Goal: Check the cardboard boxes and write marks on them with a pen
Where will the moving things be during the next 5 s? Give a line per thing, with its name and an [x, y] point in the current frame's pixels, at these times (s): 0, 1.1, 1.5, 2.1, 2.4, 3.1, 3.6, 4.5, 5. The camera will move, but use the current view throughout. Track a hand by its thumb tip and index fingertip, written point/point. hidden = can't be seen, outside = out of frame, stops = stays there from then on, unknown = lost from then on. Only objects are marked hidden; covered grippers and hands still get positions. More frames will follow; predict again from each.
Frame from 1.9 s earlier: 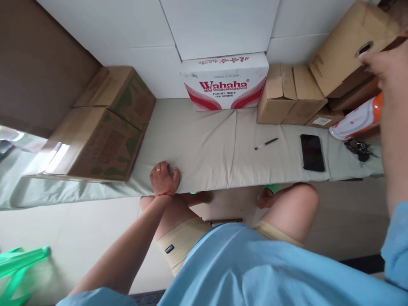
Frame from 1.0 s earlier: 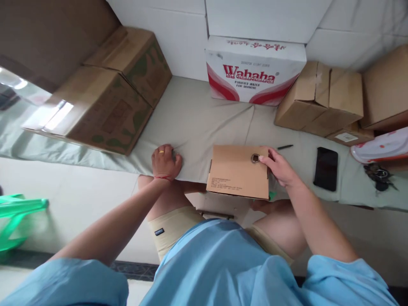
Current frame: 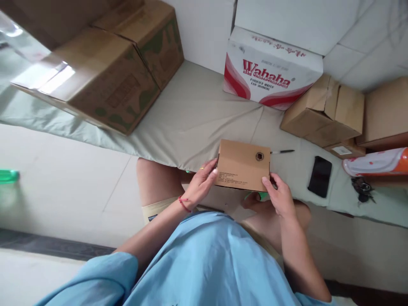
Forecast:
flat brown cardboard box with round black logo: [244, 166] [229, 185] [255, 179] [263, 183] [248, 186] [247, 181] [231, 168] stops
pen with black cap: [282, 151] [282, 151] [282, 151] [282, 151] [282, 151] [282, 151] [282, 151] [288, 151] [269, 153]
left hand: [217, 173]/[219, 162] [195, 167]/[206, 168] [227, 205]/[226, 186] [225, 202]/[225, 169] [220, 196]/[219, 169] [212, 187]/[205, 179] [213, 182]/[204, 175] [241, 178]/[246, 166] [242, 177]/[247, 167]
right hand: [263, 177]/[262, 175] [266, 213]/[271, 200] [297, 203]/[292, 187] [288, 209]/[304, 197] [282, 216]/[296, 211] [289, 215]/[285, 197] [264, 183]/[261, 173] [285, 145]/[285, 146] [257, 152]/[252, 156]

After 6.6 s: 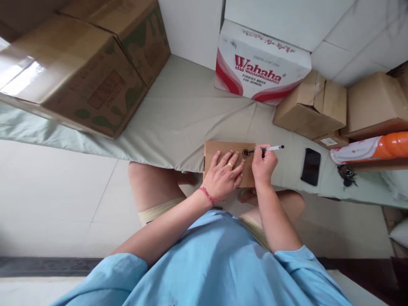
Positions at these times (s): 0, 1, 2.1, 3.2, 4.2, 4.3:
flat brown cardboard box with round black logo: [229, 163] [229, 163] [229, 163] [219, 169] [234, 162] [230, 162]
pen with black cap: [266, 149] [266, 151] [277, 175] [285, 159] [293, 154] [293, 154]
left hand: [241, 173]/[244, 162] [241, 173]/[244, 162] [212, 160]/[212, 162] [208, 193]/[193, 180] [202, 183]/[195, 171] [211, 189]/[204, 177]
right hand: [258, 147]/[255, 150] [259, 150]/[255, 152] [270, 168]/[268, 165] [282, 164]/[288, 149] [255, 173]/[258, 166] [251, 172]/[255, 164]

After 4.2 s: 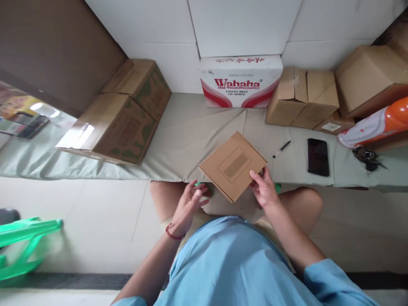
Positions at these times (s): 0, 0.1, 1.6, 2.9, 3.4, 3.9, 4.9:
flat brown cardboard box with round black logo: [233, 166] [228, 166] [164, 89] stops
plain taped oblong cardboard box: [288, 97] [288, 97] [288, 97] [247, 171] [250, 174] [240, 154] [211, 156]
left hand: [201, 188]/[199, 180] [210, 192]/[207, 184] [185, 146]/[181, 141] [185, 147]/[181, 143] [184, 147]/[181, 143] [183, 147]/[182, 144] [194, 172]/[200, 167]
right hand: [250, 172]/[256, 165] [246, 171]/[253, 164] [269, 103]/[296, 91] [280, 166]/[270, 159] [283, 167]/[271, 168] [246, 175]/[282, 137] [232, 195]/[222, 177]

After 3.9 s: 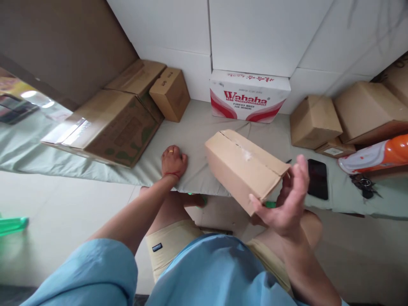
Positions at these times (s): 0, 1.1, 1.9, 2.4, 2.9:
plain taped oblong cardboard box: [245, 171] [214, 171] [223, 184] [226, 187] [242, 185]
left hand: [182, 154]/[181, 150] [194, 185]/[200, 178] [197, 190]/[198, 183] [191, 190]/[196, 185] [230, 192]/[229, 201]
right hand: [250, 195]/[293, 162] [233, 215]/[225, 195] [260, 197]/[254, 183] [258, 208]/[272, 183] [278, 205]/[269, 193]

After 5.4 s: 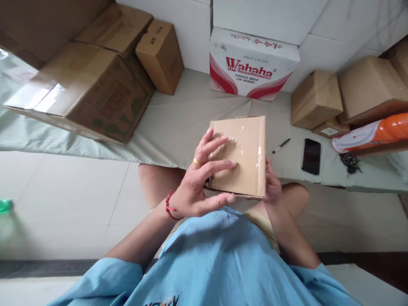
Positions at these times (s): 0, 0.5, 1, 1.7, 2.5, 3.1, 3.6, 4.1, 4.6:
pen with black cap: [281, 145] [281, 145] [278, 146] [243, 133] [243, 146] [243, 144] [245, 137] [242, 137] [241, 137]
left hand: [237, 203]/[236, 166] [218, 170]/[215, 139] [228, 201]/[206, 142] [230, 183]/[222, 153] [229, 184]/[222, 153] [229, 184]/[223, 152] [229, 183]/[221, 146] [230, 184]/[220, 141] [230, 184]/[220, 141]
right hand: [265, 172]/[264, 156] [268, 156]/[266, 153] [281, 145]/[281, 143] [233, 141]/[236, 141] [229, 153]/[231, 164] [229, 149]/[231, 160] [231, 141]/[229, 152] [230, 137]/[226, 147] [228, 139]/[226, 147]

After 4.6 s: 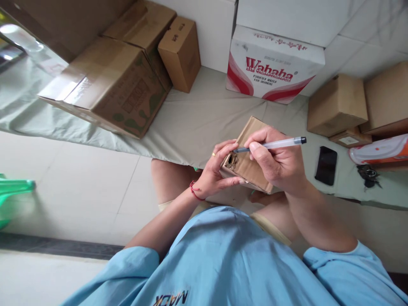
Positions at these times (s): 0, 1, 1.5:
pen with black cap: [270, 145] [275, 151] [293, 151]
right hand: [252, 144]/[247, 152] [255, 152]/[252, 163] [285, 150]/[283, 148]

